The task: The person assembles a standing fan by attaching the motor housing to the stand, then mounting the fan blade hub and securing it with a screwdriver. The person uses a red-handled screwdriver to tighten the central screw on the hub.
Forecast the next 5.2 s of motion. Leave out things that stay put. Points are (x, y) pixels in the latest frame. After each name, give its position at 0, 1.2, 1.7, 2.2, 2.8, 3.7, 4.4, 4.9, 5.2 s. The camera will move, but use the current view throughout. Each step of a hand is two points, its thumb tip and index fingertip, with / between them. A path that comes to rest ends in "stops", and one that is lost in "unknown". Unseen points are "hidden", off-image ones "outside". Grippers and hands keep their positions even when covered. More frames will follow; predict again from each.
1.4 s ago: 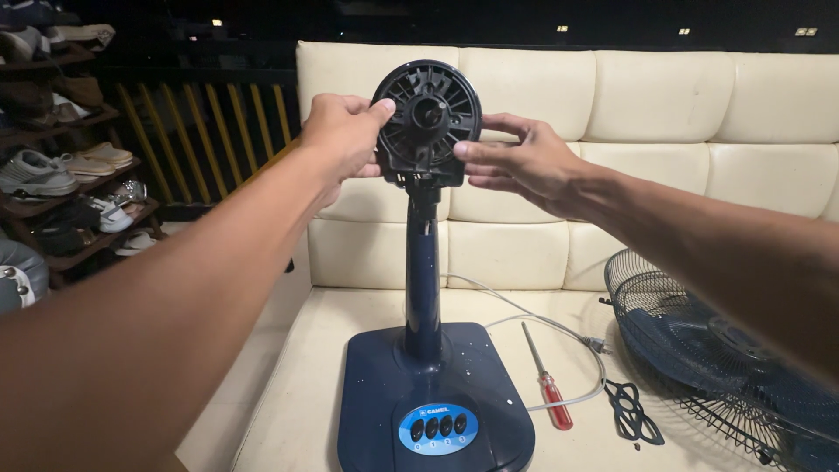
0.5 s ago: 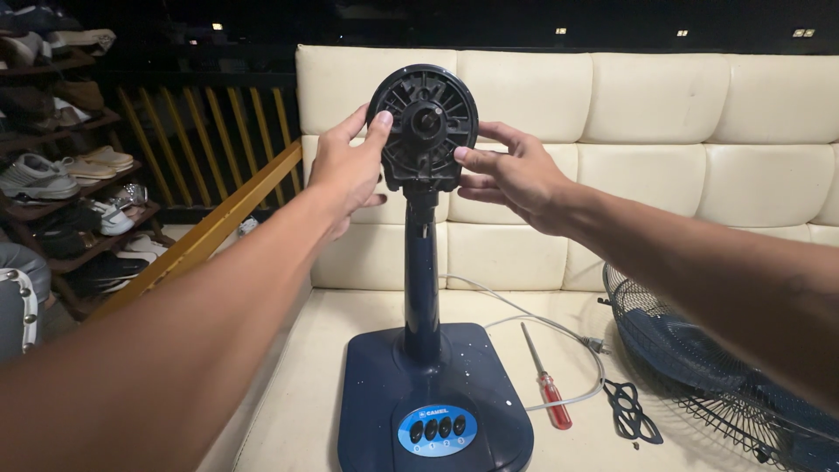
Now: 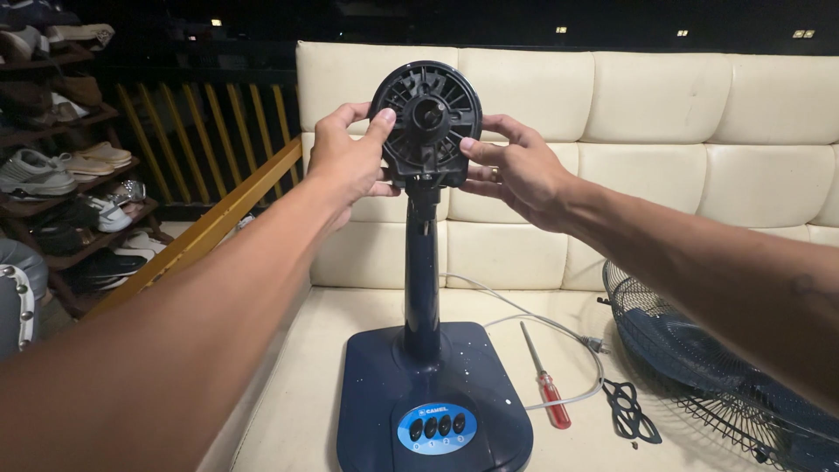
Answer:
left hand: (389, 114)/(382, 111) (392, 120)/(386, 112) (397, 138)/(383, 112) (402, 126)/(383, 108) (399, 123)/(386, 111) (400, 128)/(380, 85) (400, 130)/(384, 92) stops
right hand: (466, 144)/(461, 128) (474, 132)/(473, 126) (474, 132)/(473, 130) (473, 121)/(468, 127) (468, 118)/(465, 125) (460, 124)/(478, 88) (463, 126)/(479, 90) stops

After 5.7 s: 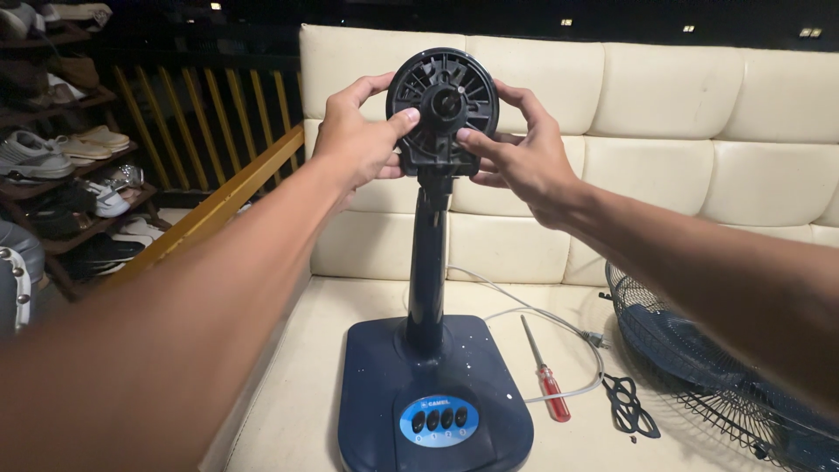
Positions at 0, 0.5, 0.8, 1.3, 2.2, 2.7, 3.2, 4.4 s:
left hand: (414, 114)/(400, 78) (418, 119)/(401, 76) (417, 120)/(400, 81) (416, 94)/(425, 57) (434, 92)/(437, 104) (428, 106)/(434, 111) (418, 147)/(431, 78) (424, 143)/(391, 157)
right hand: (463, 136)/(493, 86) (482, 123)/(496, 88) (481, 123)/(495, 91) (478, 124)/(493, 91) (454, 143)/(448, 119) (449, 149)/(431, 126) (449, 147)/(438, 130) (448, 133)/(430, 142)

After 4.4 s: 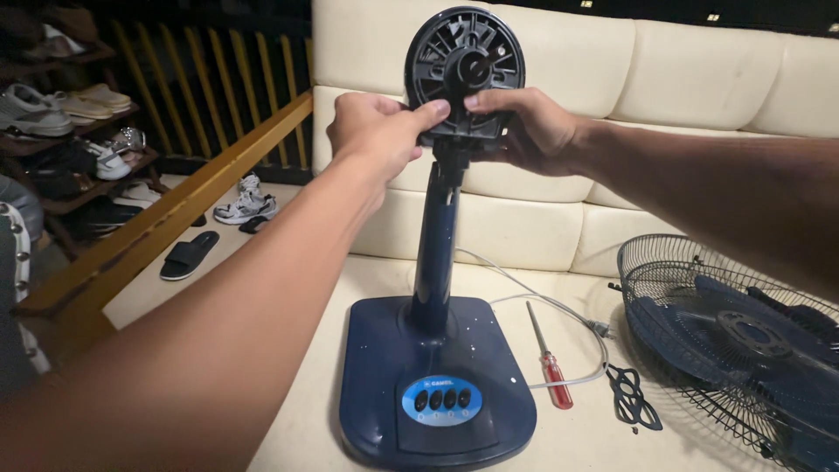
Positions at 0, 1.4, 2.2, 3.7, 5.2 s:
left hand: (443, 110)/(406, 124) (452, 122)/(444, 74) (453, 118)/(458, 110) (455, 124)/(463, 127) (448, 93)/(448, 108)
right hand: (471, 100)/(448, 110) (470, 111)/(457, 98) (692, 397)/(698, 394) (716, 416)/(712, 421) (512, 121)/(514, 105)

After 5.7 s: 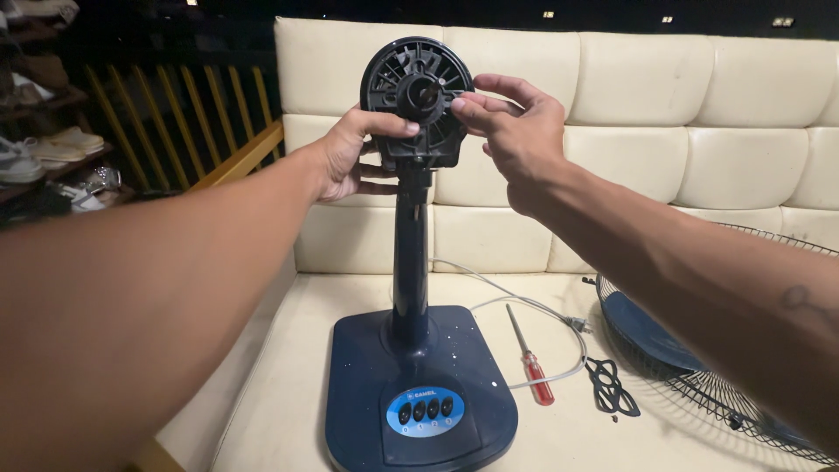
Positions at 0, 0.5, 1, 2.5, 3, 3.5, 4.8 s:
red-handled screwdriver: (528, 357) (528, 357) (528, 357) (528, 357) (536, 354) (535, 344) (548, 272)
left hand: (409, 129)/(417, 129) (418, 142)/(409, 119) (415, 143)/(416, 130) (413, 147)/(398, 116) (417, 156)/(373, 108) (415, 308)/(406, 303) (539, 258)/(547, 254)
right hand: (458, 108)/(476, 85) (502, 109)/(501, 92) (536, 111)/(530, 132) (545, 167)/(531, 161) (532, 366)/(555, 349) (535, 349)/(553, 340) (555, 244)/(547, 246)

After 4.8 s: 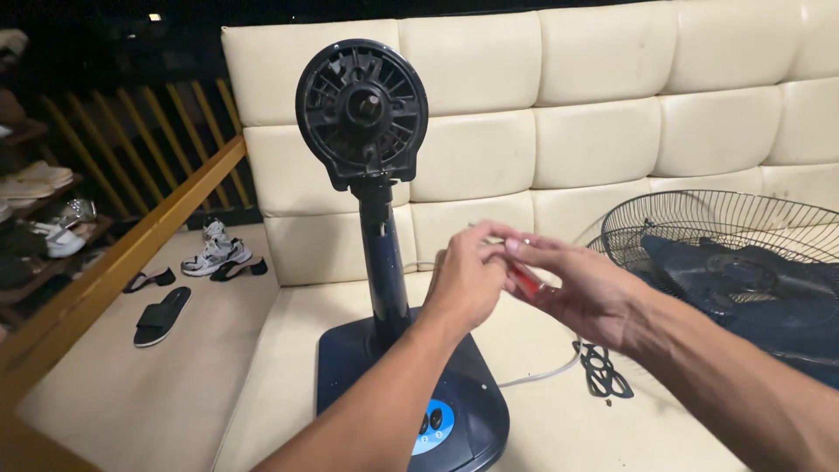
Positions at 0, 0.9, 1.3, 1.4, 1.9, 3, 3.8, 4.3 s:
red-handled screwdriver: (514, 269) (540, 291) (598, 280) (603, 288) (608, 295) (601, 235) (562, 148) (497, 104)
small silver screw: hidden hidden hidden (482, 224) (484, 219) (439, 160) (416, 116) (395, 104)
left hand: (506, 254)/(516, 247) (563, 274)/(559, 269) (477, 221)/(485, 231) (474, 216)/(486, 226) (477, 204)/(488, 221) (432, 142)/(448, 160) (402, 106)/(419, 106) (394, 109)/(406, 100)
right hand: (522, 236)/(517, 237) (565, 301)/(597, 237) (634, 294)/(658, 234) (641, 299)/(661, 238) (644, 311)/(666, 253) (653, 249)/(664, 191) (581, 189)/(597, 83) (547, 156)/(566, 44)

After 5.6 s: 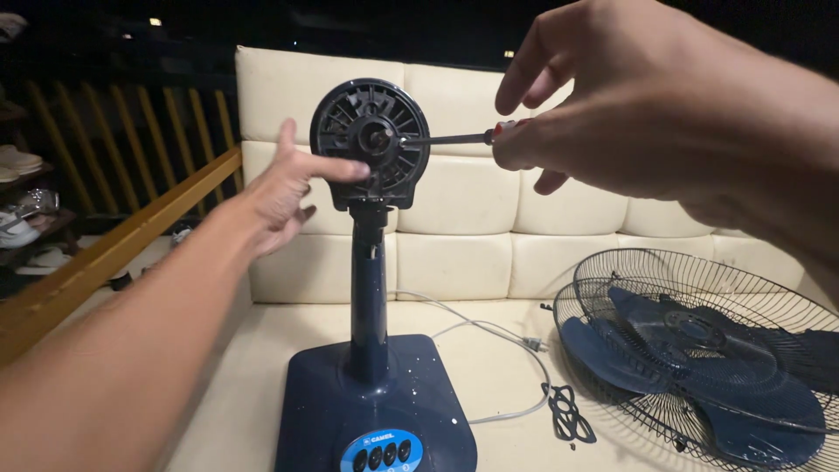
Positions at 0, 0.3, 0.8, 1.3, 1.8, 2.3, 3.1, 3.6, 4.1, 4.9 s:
red-handled screwdriver: (496, 135) (491, 130) (508, 122) (493, 124) (499, 125) (508, 126) (505, 130) (517, 135) (504, 144) (516, 157)
left hand: (361, 177)/(284, 126) (374, 178)/(333, 139) (376, 175)/(340, 137) (378, 176)/(334, 136) (378, 176)/(334, 137) (378, 175)/(336, 137) (378, 175)/(333, 137) (379, 175)/(334, 137) (369, 181)/(335, 138) (376, 98)/(364, 126)
right hand: (503, 156)/(525, 110) (504, 130)/(525, 119) (522, 124)/(557, 118) (527, 129)/(580, 131) (537, 125)/(589, 128) (530, 136)/(585, 111) (528, 130)/(576, 135) (518, 129)/(556, 141) (508, 149)/(557, 160) (530, 167)/(558, 172)

